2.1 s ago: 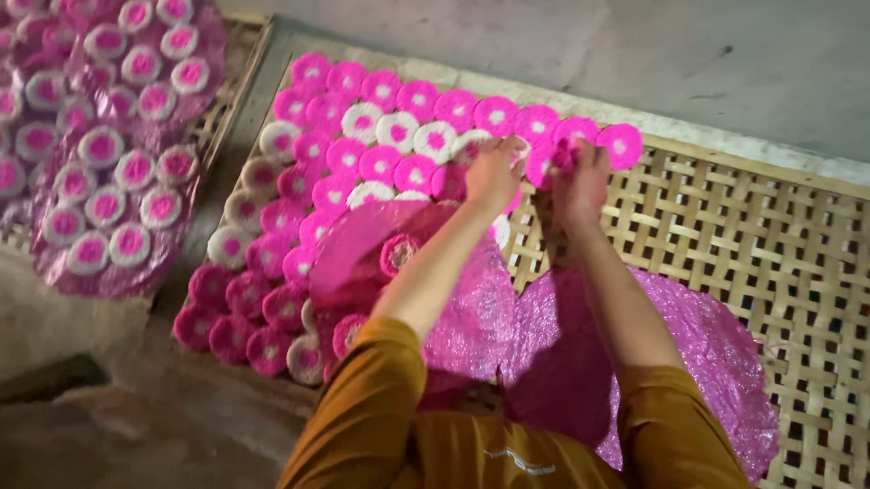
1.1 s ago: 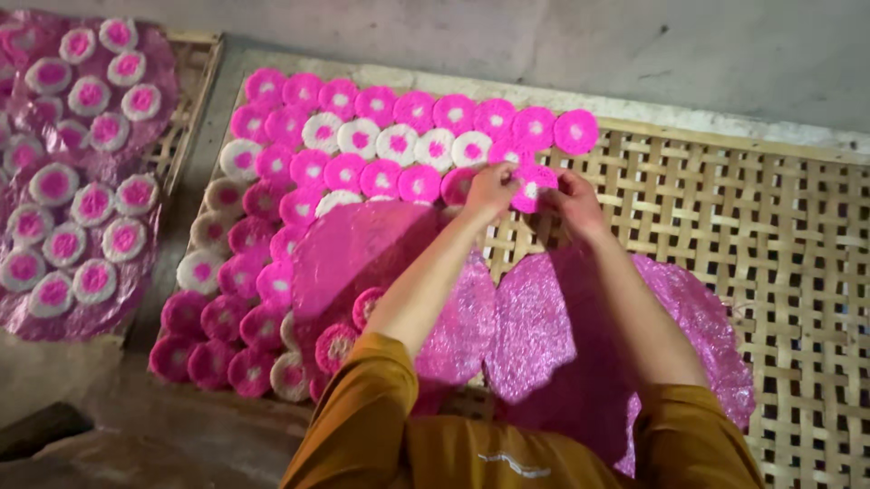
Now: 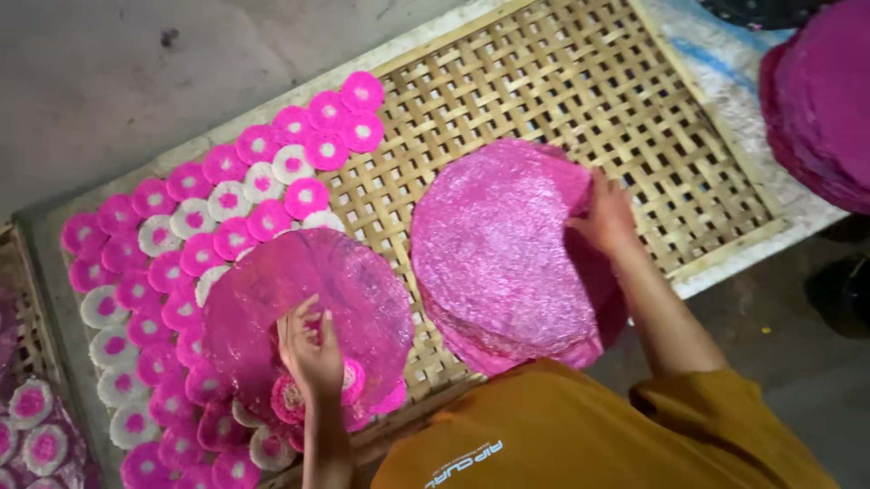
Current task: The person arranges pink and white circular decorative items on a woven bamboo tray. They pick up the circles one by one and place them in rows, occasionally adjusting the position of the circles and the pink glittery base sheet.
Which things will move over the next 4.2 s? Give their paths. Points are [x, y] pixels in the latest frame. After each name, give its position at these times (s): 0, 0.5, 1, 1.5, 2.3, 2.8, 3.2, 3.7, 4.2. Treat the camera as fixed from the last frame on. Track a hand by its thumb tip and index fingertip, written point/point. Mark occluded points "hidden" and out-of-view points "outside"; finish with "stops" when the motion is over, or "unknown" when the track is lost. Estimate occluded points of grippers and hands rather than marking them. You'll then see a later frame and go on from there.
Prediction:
stack of round pink sheets: [514, 255] [499, 271] outside hidden hidden hidden hidden hidden hidden
pink disc with white center: [345, 380] [345, 380] [345, 380] [345, 380] [376, 257] [365, 160] [348, 166] stops
pink disc with white center: [358, 367] [358, 367] [358, 367] [358, 367] [358, 367] [358, 367] [358, 367] [388, 361] [398, 151]
left hand: [323, 317]/[315, 302] [382, 275]/[378, 255] [466, 251]/[463, 233] [339, 323]/[322, 312] [349, 255]/[336, 241] [349, 167]/[343, 162] [336, 315]/[324, 296] [396, 355]/[381, 345] [393, 162]/[388, 154]
right hand: [566, 224]/[594, 175] [541, 233]/[544, 213] outside [713, 106]/[744, 92] [380, 239]/[368, 239] [370, 154]/[365, 138] [375, 213]/[369, 197] [399, 325]/[391, 345] [408, 149]/[402, 133]

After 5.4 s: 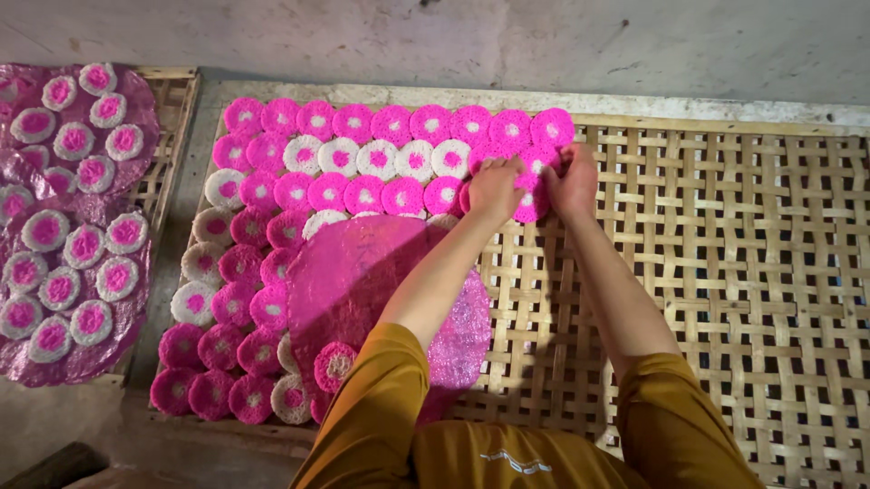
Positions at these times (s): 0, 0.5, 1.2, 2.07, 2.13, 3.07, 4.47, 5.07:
round glossy pink sheet: [389, 312] [389, 312] [389, 312] [389, 312] [383, 297] [626, 245] hidden hidden
pink disc with white center: [336, 367] [336, 367] [342, 367] [479, 254] [484, 235] [469, 234] [469, 234] hidden
left hand: [523, 189]/[521, 172] [383, 286]/[379, 269] [306, 357]/[295, 338] [319, 315]/[288, 296] [300, 312]/[255, 295] [385, 346]/[388, 307] [223, 404]/[219, 384] outside
right hand: [545, 168]/[562, 157] [515, 164]/[516, 154] [496, 174]/[514, 159] [465, 267]/[469, 253] [470, 244]/[473, 229] [740, 234]/[743, 217] [524, 297]/[551, 268] [267, 411]/[262, 386]

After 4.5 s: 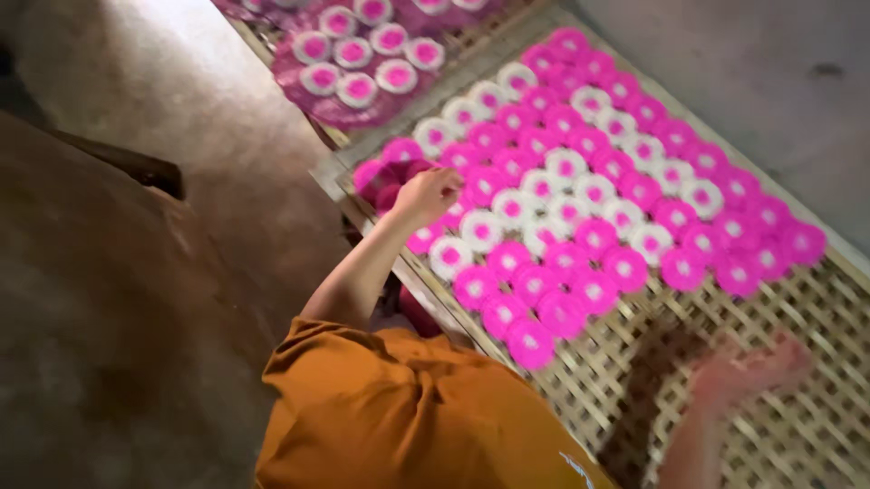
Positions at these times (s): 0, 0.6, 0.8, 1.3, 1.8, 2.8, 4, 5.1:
round translucent pink sheet: hidden [371, 24] [371, 24] [371, 24] [352, 13] [326, 19] [317, 25] outside
round pink sheet loaded with white discs: hidden [316, 36] [316, 36] [316, 36] [316, 36] hidden [304, 45] [387, 6]
white disc with pink center: hidden hidden hidden hidden [375, 15] [360, 11] [355, 14] [458, 26]
left hand: [454, 191]/[461, 177] [298, 189]/[298, 184] [310, 187]/[310, 181] [307, 75]/[302, 60] [307, 19]/[307, 18] [269, 24]/[269, 18] [278, 47]/[254, 27] outside
right hand: [742, 318]/[781, 319] [479, 220]/[490, 203] [448, 190]/[453, 174] [410, 43]/[414, 28] outside [401, 14]/[412, 19] [371, 4]/outside [503, 11]/[528, 3]

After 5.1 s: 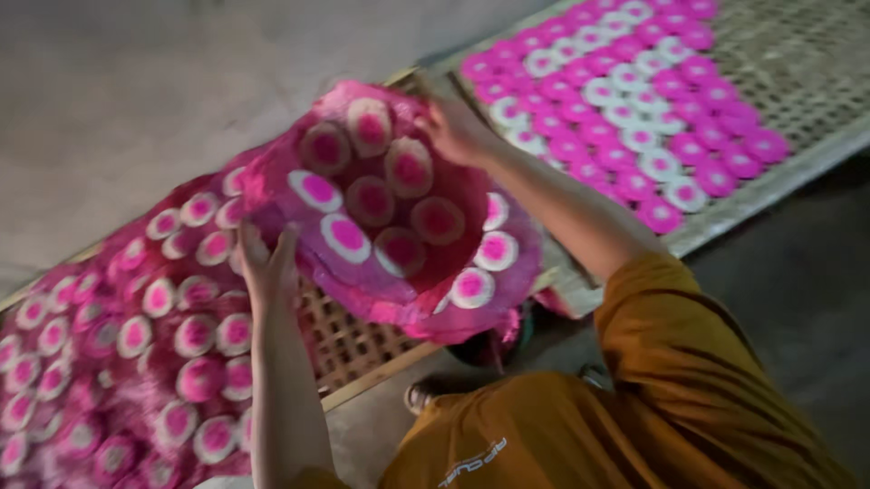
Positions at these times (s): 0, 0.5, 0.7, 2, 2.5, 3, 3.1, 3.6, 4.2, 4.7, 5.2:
round translucent pink sheet: [370, 190] [584, 188] [590, 198] [540, 165] stops
round pink sheet loaded with white discs: [367, 224] [588, 214] [587, 208] [569, 134] stops
white disc with pink center: [409, 167] [616, 135] [630, 155] [641, 74] [666, 52] [660, 65] stops
white disc with pink center: [368, 126] [654, 118] [667, 117] outside outside [769, 2] [776, 0] outside outside [758, 9] outside
white disc with pink center: [370, 201] [632, 171] [640, 170] [648, 67] [648, 67] [648, 67] [648, 67] [648, 67] [648, 67] [648, 67] [598, 120]
white disc with pink center: [436, 220] [633, 170] [644, 189] [604, 163] stops
white disc with pink center: [400, 251] [645, 216] [639, 225] [591, 184] stops
white disc with pink center: [315, 190] [561, 187] [563, 188] [522, 142] stops
white disc with pink center: [325, 148] [554, 151] [566, 157] [528, 119] stops
white disc with pink center: [345, 238] [600, 222] [594, 220] [554, 168] stops
left hand: [292, 225]/[268, 205] [514, 156]/[498, 141] [521, 157]/[500, 138] [636, 57]/[620, 41] [685, 58]/[663, 42] [682, 85]/[669, 75] [675, 74]/[661, 67] [657, 71]/[643, 64] [657, 70]/[638, 66] [670, 96]/[662, 89] [552, 153]/[535, 148]
right hand: [417, 120]/[420, 97] [657, 130]/[655, 113] [665, 163]/[672, 151] [654, 62]/[653, 52] [682, 49]/[665, 59] [695, 83]/[694, 65] [698, 79]/[697, 61] [707, 80]/[701, 58] [715, 73]/[709, 54] [691, 88]/[688, 69] [715, 87]/[714, 65]

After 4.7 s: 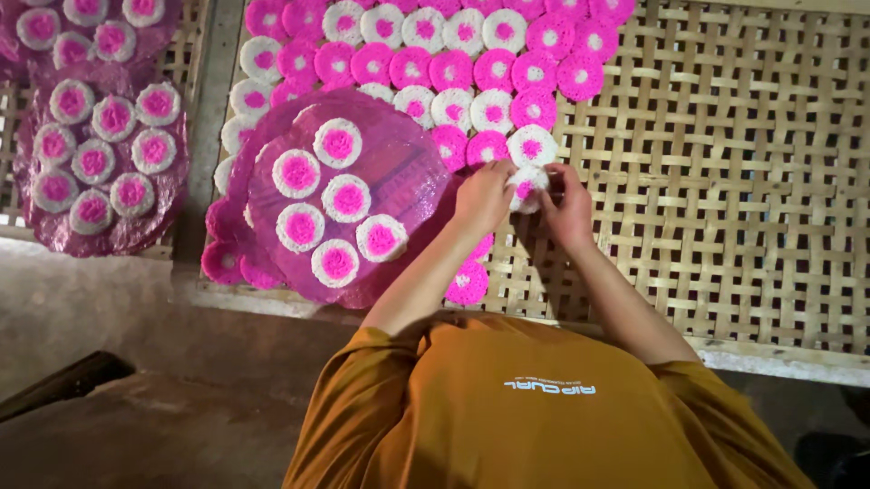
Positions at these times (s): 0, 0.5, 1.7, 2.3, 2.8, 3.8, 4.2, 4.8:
white disc with pink center: [526, 189] [527, 168] stops
white disc with pink center: [347, 198] [337, 205] [508, 229] [518, 204] stops
white disc with pink center: [381, 238] [381, 238] [381, 238] [469, 263] [497, 264] [511, 243] [516, 236] [516, 236]
white disc with pink center: [334, 262] [334, 262] [334, 262] [334, 262] [334, 262] [475, 266] [500, 297] [503, 288]
white disc with pink center: [296, 174] [296, 174] [296, 174] [296, 174] [296, 174] [296, 174] [296, 174] [280, 159]
left hand: [512, 188]/[510, 175] [341, 192]/[325, 178] [450, 224]/[443, 201] [460, 266]/[455, 246] [476, 253]/[478, 243] [467, 285]/[461, 261] [484, 301]/[478, 286] [330, 135]/[309, 120]
right hand: [538, 190]/[547, 169] [539, 212]/[547, 189] [516, 230]/[525, 207] [488, 261]/[474, 258] [503, 262]/[503, 244] [497, 263]/[484, 258] [510, 302]/[511, 279] [522, 271]/[529, 246]

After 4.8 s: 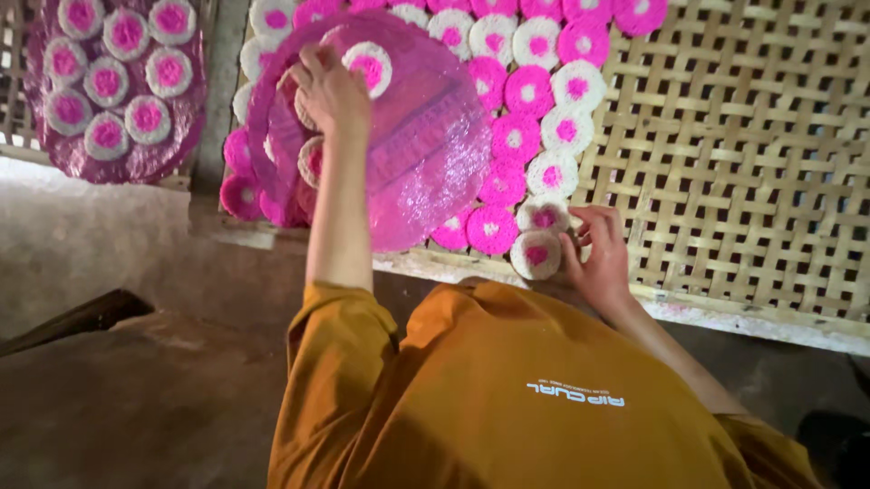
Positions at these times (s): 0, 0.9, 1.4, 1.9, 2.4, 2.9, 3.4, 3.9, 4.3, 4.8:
white disc with pink center: [536, 254] [548, 228] stops
white disc with pink center: [310, 98] [667, 41] [659, 25] [649, 22] stops
white disc with pink center: [366, 69] [366, 69] [366, 69] [350, 88] [352, 74] [608, 85] [637, 71] stops
white disc with pink center: [314, 162] [314, 162] [314, 162] [314, 162] [314, 162] [314, 162] [314, 162] [341, 145] [412, 100] [603, 140]
left hand: [363, 77]/[340, 58] [624, 48]/[621, 39] [621, 29]/[619, 11] [376, 109]/[365, 96] [357, 72]/[337, 62] [595, 76]/[592, 64] [607, 62]/[602, 38] [347, 151]/[318, 131] [438, 121]/[423, 80] [594, 132]/[594, 117]
right hand: [562, 237]/[574, 210] [641, 65]/[643, 47] [649, 32]/[663, 20] [649, 11]/[663, 9] [588, 60]/[594, 45] [614, 92]/[608, 80] [645, 67]/[662, 47] [645, 25]/[663, 18] [571, 81]/[560, 82] [615, 133]/[617, 117]

